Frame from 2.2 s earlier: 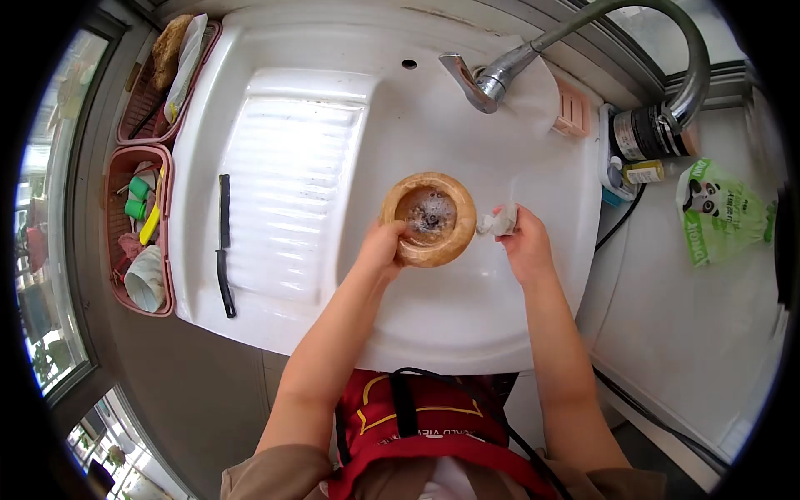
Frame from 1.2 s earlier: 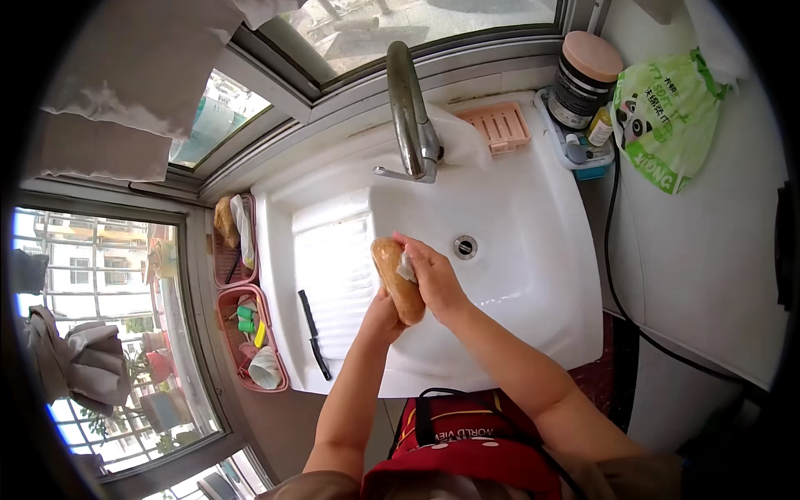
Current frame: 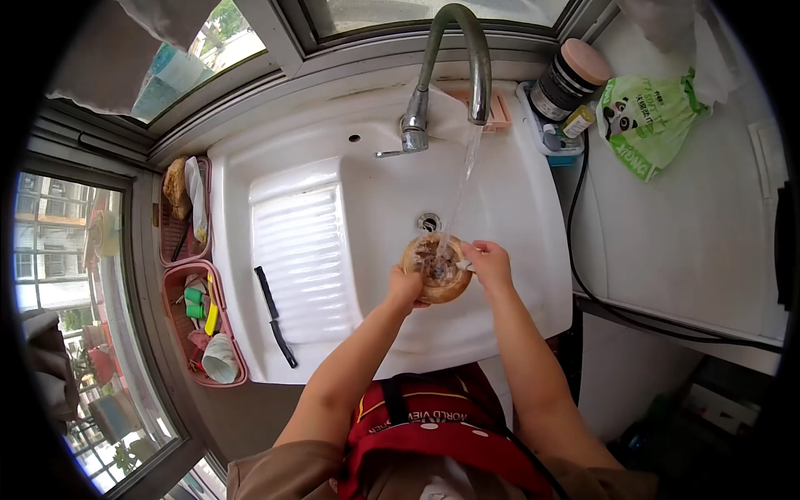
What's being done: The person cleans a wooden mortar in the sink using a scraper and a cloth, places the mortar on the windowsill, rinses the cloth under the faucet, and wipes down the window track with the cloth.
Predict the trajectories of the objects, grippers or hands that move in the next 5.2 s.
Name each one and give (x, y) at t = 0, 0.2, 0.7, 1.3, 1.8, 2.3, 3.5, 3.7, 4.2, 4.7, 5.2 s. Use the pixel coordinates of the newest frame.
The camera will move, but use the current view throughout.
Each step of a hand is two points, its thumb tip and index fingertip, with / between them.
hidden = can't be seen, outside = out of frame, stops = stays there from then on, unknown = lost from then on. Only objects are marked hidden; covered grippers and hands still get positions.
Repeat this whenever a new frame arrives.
round wooden mortar: (436, 267) (437, 265) (449, 262) (446, 255) (424, 267) (432, 259) (434, 260) (445, 261) (407, 260) (440, 266) (433, 266)
small crumpled white cloth: (466, 265) (462, 281) (461, 293) (473, 269) (435, 293) (437, 286) (420, 288) hidden hidden hidden hidden
left hand: (424, 276)/(417, 264) (422, 271)/(413, 253) (437, 255)/(435, 236) (442, 282)/(437, 272) (421, 240)/(427, 252) (442, 255)/(437, 260) (414, 267)/(415, 243) (424, 268)/(433, 243) (388, 278)/(379, 256) (417, 255)/(416, 240) (419, 260)/(419, 257)
right hand: (467, 242)/(471, 241) (454, 267)/(462, 270) (454, 275)/(454, 283) (464, 247)/(469, 268) (437, 276)/(433, 271) (438, 268)/(436, 264) (423, 253)/(409, 252) (425, 242)/(415, 240) (417, 253)/(422, 243) (463, 264)/(464, 247) (451, 272)/(462, 261)

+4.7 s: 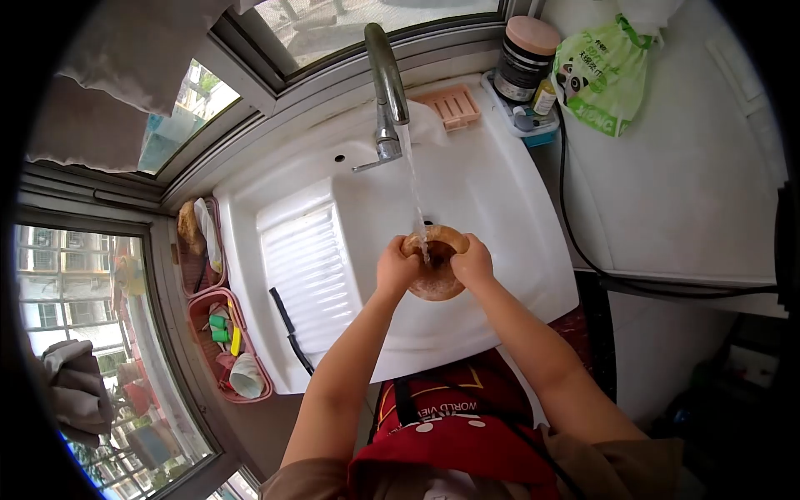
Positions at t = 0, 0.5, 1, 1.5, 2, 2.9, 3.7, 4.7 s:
round wooden mortar: (435, 262) (430, 264) (458, 268) (390, 252) (484, 267) (426, 282) (447, 256) (441, 271)
left hand: (410, 255)/(408, 242) (415, 261)/(418, 258) (436, 262)/(440, 258) (369, 258)/(361, 237) (472, 274)/(483, 273) (400, 283)/(395, 275) (426, 249)/(428, 243) (427, 305)/(422, 250)
right hand: (457, 258)/(456, 242) (446, 267)/(458, 255) (468, 266)/(478, 249) (407, 253)/(411, 229) (477, 244)/(490, 251) (436, 277)/(435, 264) (466, 260)/(472, 239) (424, 249)/(408, 248)

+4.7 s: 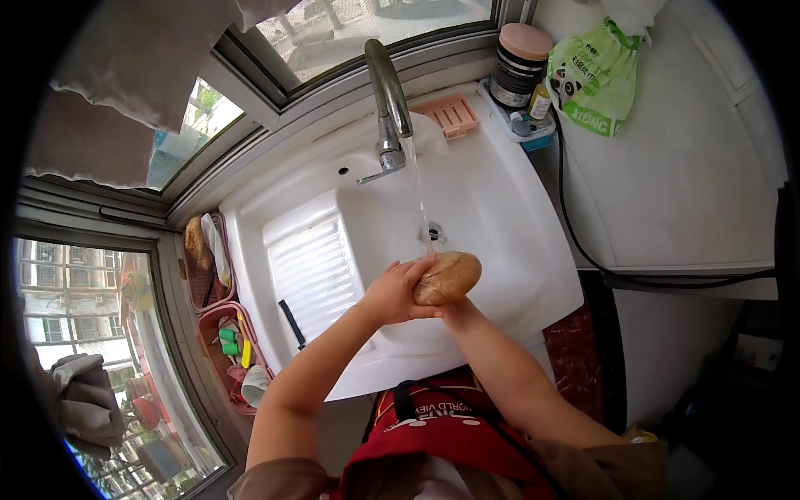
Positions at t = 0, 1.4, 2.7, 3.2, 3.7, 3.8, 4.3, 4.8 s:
round wooden mortar: (448, 278) (427, 228) (417, 261) outside outside outside outside outside
left hand: (435, 311)/(428, 258) (403, 248)/(398, 222) (408, 303)/(397, 291) (312, 498)/(310, 489) outside outside outside outside
right hand: (429, 257)/(414, 257) (450, 234)/(453, 209) (421, 242)/(406, 228) (349, 265)/(344, 251) (369, 253)/(372, 244) (357, 273)/(363, 259) (359, 284)/(366, 259) (374, 282)/(380, 250)

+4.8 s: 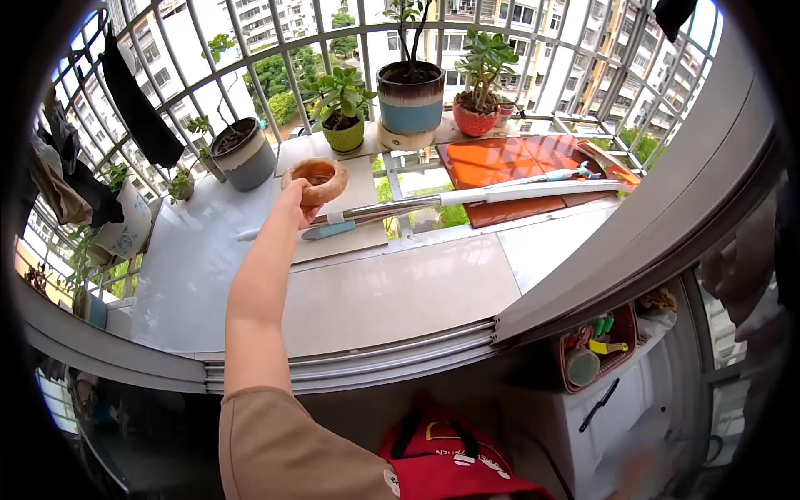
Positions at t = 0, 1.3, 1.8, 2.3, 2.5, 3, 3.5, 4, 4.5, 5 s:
round wooden mortar: (315, 180) (354, 209) hidden hidden hidden hidden hidden hidden hidden hidden
small crumpled white cloth: hidden (630, 456) (625, 457) (663, 459) (668, 465) (647, 453) (692, 269) (699, 303) (683, 270) (708, 343)

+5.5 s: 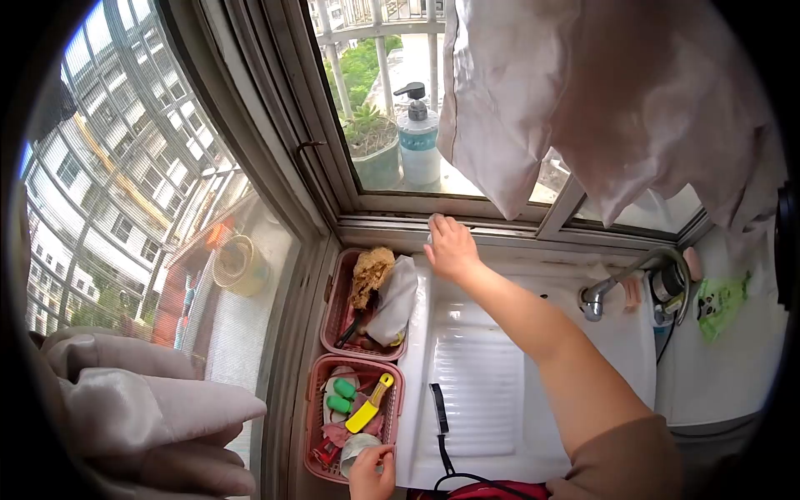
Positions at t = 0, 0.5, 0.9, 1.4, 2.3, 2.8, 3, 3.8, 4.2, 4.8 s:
small crumpled white cloth: (432, 236) (447, 223) (458, 213) (473, 220) (450, 236) (344, 210) (364, 210) (546, 277) (584, 334) (573, 366)
metal-framed sliding window pane: (428, 115) (428, 115) (428, 115) (423, 90) (549, 154) (613, 198) stops
left hand: (387, 455)/(387, 450) (397, 451)/(396, 442) (385, 310)/(390, 289) (350, 169)/(316, 161) (498, 186)/(487, 165) (399, 348)/(400, 336) (388, 373)/(390, 364) (461, 212)/(437, 207) (450, 212)/(438, 210) (451, 214)/(433, 211)
right hand: (434, 240)/(437, 224) (513, 243)/(516, 231) (463, 222)/(459, 216) (485, 237)/(474, 224) (456, 246)/(455, 234) (350, 223)/(343, 216) (370, 225)/(368, 221) (558, 277)/(549, 270) (595, 324)/(586, 311) (585, 358)/(581, 346)

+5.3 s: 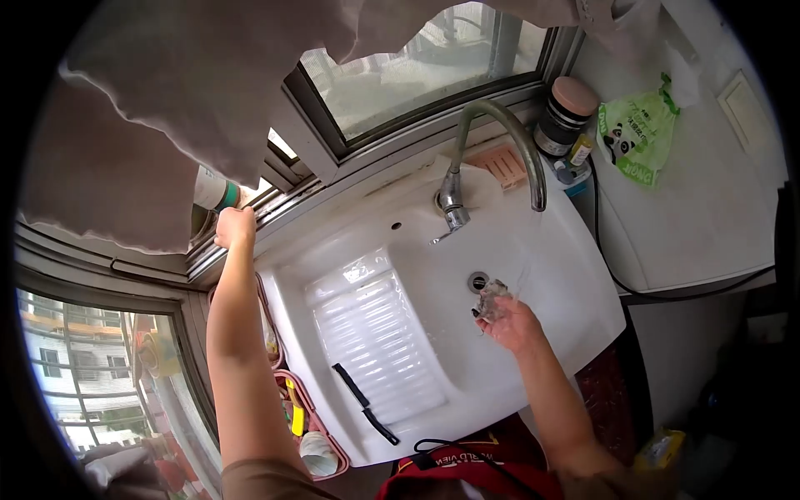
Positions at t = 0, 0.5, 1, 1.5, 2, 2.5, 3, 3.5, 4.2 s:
small crumpled white cloth: (491, 301) (520, 308) (512, 304) (505, 300) (226, 232) hidden hidden hidden hidden
left hand: (247, 211)/(243, 214) (495, 312)/(488, 306) (520, 300)/(526, 307) (509, 300)/(506, 292) (232, 245)/(226, 231) (218, 234)/(216, 230) (190, 264)/(189, 259) (237, 216)/(240, 216) (271, 194)/(269, 193)
right hand: (498, 299)/(492, 290) (512, 309)/(517, 302) (520, 291)/(519, 295) (532, 298)/(526, 290) (521, 304)/(517, 301) (501, 306)/(499, 304) (510, 316)/(511, 315) (498, 303)/(494, 303) (492, 312)/(490, 312)

